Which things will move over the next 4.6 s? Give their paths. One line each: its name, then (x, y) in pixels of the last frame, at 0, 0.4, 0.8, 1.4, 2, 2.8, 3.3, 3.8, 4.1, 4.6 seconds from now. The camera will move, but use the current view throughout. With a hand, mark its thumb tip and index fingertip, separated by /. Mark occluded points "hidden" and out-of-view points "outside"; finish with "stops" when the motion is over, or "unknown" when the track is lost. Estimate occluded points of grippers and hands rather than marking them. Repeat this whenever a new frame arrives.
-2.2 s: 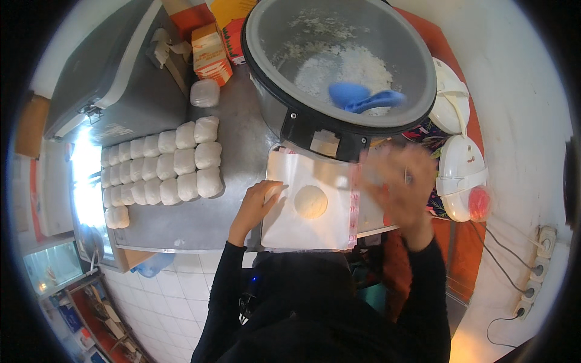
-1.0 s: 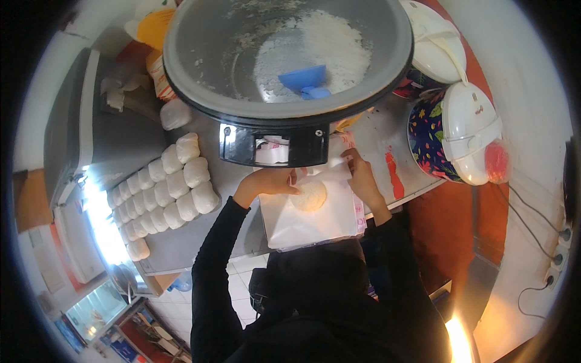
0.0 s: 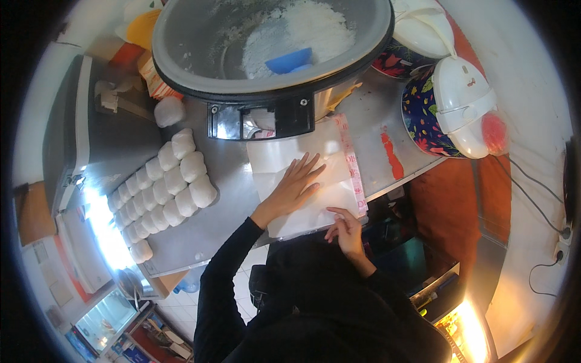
right hand: (332, 218)/(328, 204) (291, 240)/(286, 212) (337, 218)/(333, 198) (333, 181)/(334, 176) (330, 170)/(333, 167) (331, 171)/(334, 166) (330, 171)/(328, 160) (331, 188)/(327, 177) (340, 187)/(330, 178) (327, 181)/(323, 168)

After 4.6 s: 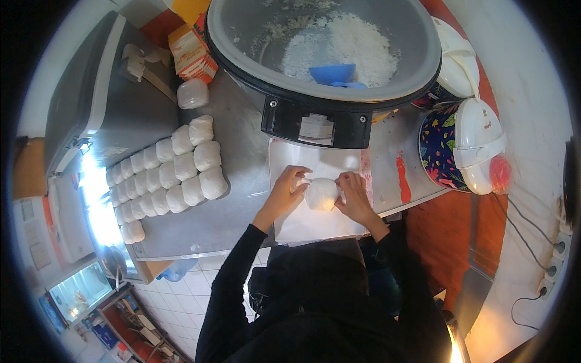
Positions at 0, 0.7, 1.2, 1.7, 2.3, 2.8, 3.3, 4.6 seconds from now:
blue plastic rice scoop: (332, 74) (332, 74) (332, 74) (332, 74) (332, 74) (332, 74) (329, 82) (346, 34)
rice portion with white paper wrapper: (321, 194) (320, 196) (304, 212) (190, 219) (151, 225) (149, 229) stops
left hand: (307, 184)/(309, 175) (323, 199)/(314, 186) (316, 224)/(303, 196) (198, 220)/(182, 219) (159, 221)/(141, 225) (146, 232)/(138, 239) (282, 201)/(268, 182) (332, 174)/(330, 183)
right hand: (339, 195)/(338, 182) (334, 203)/(332, 191) (315, 187)/(307, 195) (264, 183)/(266, 173) (260, 184)/(264, 172) (282, 151)/(271, 149) (311, 74)/(307, 72) (363, 19)/(333, 19)

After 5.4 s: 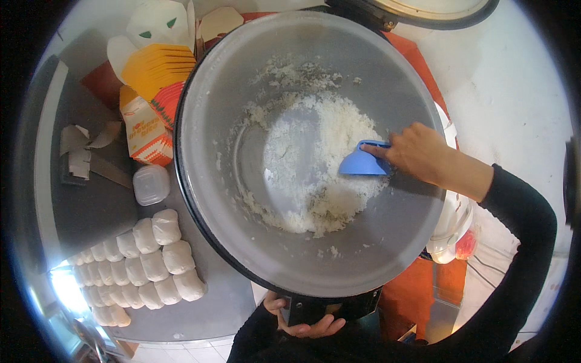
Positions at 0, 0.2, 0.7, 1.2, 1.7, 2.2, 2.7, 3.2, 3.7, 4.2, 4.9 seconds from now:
blue plastic rice scoop: (363, 163) (352, 182) (277, 204) (260, 185) (312, 222) (308, 226) (324, 185) (310, 272) (296, 272) (366, 191) (298, 184)
rice portion with white paper wrapper: hidden hidden hidden hidden (319, 240) (315, 257) (337, 220) (316, 256) (305, 272) (299, 281) (295, 280)
grey rice cooker inner pot: (311, 154) (311, 154) (307, 155) (304, 163) (336, 151) stops
left hand: (336, 309)/(339, 326) (339, 313)/(342, 328) (336, 314)/(339, 325) (336, 319)/(340, 326) (331, 312)/(335, 325) (331, 316)/(332, 304) (315, 291)/(327, 287) (284, 304)/(272, 272) (282, 303)/(271, 270) (276, 271)/(277, 258) (280, 269)/(285, 259)
right hand: (392, 160)/(368, 150) (386, 176)/(361, 165) (324, 207)/(293, 190) (306, 183)/(271, 163) (350, 210)/(318, 206) (365, 237)/(328, 217) (394, 247)/(369, 219) (330, 300)/(328, 284) (326, 290)/(308, 286) (418, 235)/(413, 219) (313, 258)/(316, 241)

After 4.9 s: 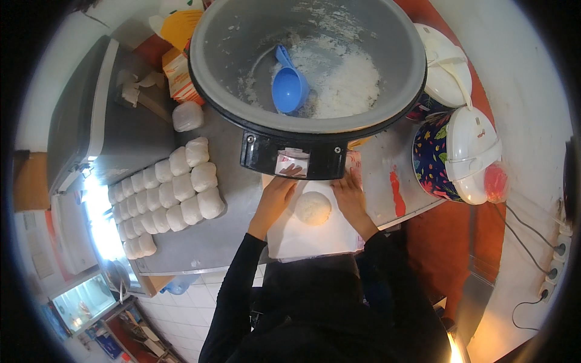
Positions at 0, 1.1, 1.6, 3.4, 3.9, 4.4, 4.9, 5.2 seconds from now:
left hand: (295, 188)/(300, 178) (303, 199)/(308, 185) (317, 195)/(327, 186) (323, 219)/(333, 200) (321, 232)/(327, 210) (293, 211)/(288, 204) (295, 212)/(295, 208) (292, 224)/(297, 215)
right hand: (334, 188)/(336, 169) (348, 187)/(348, 175) (350, 198)/(362, 186) (326, 252)/(336, 232) (335, 211)/(339, 206) (333, 206)/(337, 196) (328, 206)/(330, 198) (336, 218)/(331, 207)

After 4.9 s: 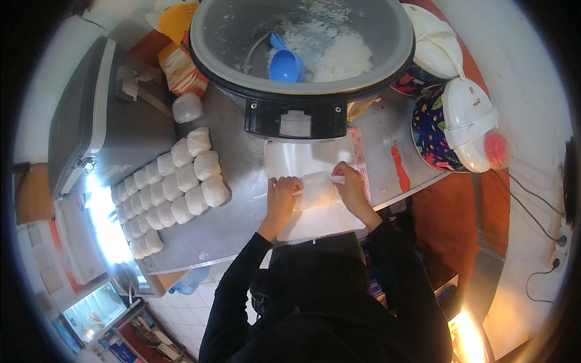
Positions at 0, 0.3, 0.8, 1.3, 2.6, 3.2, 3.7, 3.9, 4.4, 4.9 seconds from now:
blue plastic rice scoop: (286, 66) (286, 66) (286, 66) (286, 66) (286, 66) (286, 66) (286, 66) (294, 82) (353, 45) (312, 94)
rice portion with white paper wrapper: (317, 190) (317, 192) (318, 189) (327, 200) (213, 233) (171, 233) (160, 236) stops
grey rice cooker inner pot: (301, 31) (301, 31) (301, 31) (301, 31) (301, 31) (301, 31) (301, 31) (301, 31) (301, 31) (291, 36)
left hand: (299, 193)/(299, 190) (297, 207)/(301, 197) (297, 188)/(299, 180) (320, 187)/(318, 181) (213, 234)/(203, 230) (177, 232)/(163, 232) (162, 223)/(146, 226) (203, 186)/(181, 177) (313, 171)/(314, 171) (315, 157)/(311, 166)
right hand: (332, 185)/(333, 177) (341, 197)/(335, 186) (338, 186)/(332, 176) (344, 204)/(339, 195) (224, 212)/(233, 194) (262, 213)/(263, 190) (298, 25)/(282, 26) (288, 52)/(278, 57) (375, 28)/(359, 28) (338, 76)/(312, 76)

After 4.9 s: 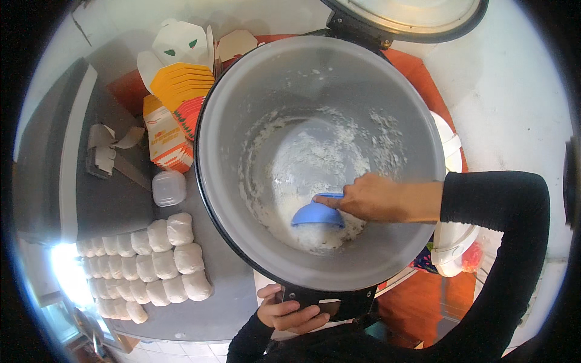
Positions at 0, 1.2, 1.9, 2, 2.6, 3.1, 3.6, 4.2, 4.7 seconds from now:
blue plastic rice scoop: (318, 216) (279, 220) (269, 216) (282, 224) (412, 240) (299, 281) (295, 277) (343, 170) (310, 159)
round mound of rice: hidden (289, 239) (274, 235) (286, 247) (418, 283) hidden hidden (303, 296) (303, 296)
left hand: (325, 301)/(330, 323) (325, 320)/(327, 325) (322, 312)/(319, 315) (322, 312)/(318, 312) (308, 299)/(293, 285) (284, 311)/(273, 274) (284, 310)/(273, 275) (272, 270)/(269, 253) (278, 265)/(274, 250)
right hand: (352, 208)/(324, 200) (321, 233)/(301, 201) (330, 240)/(299, 198) (345, 245)/(316, 207) (400, 316)/(393, 272) (322, 298)/(303, 293) (324, 292)/(301, 294) (391, 226)/(383, 208) (320, 271)/(320, 257)

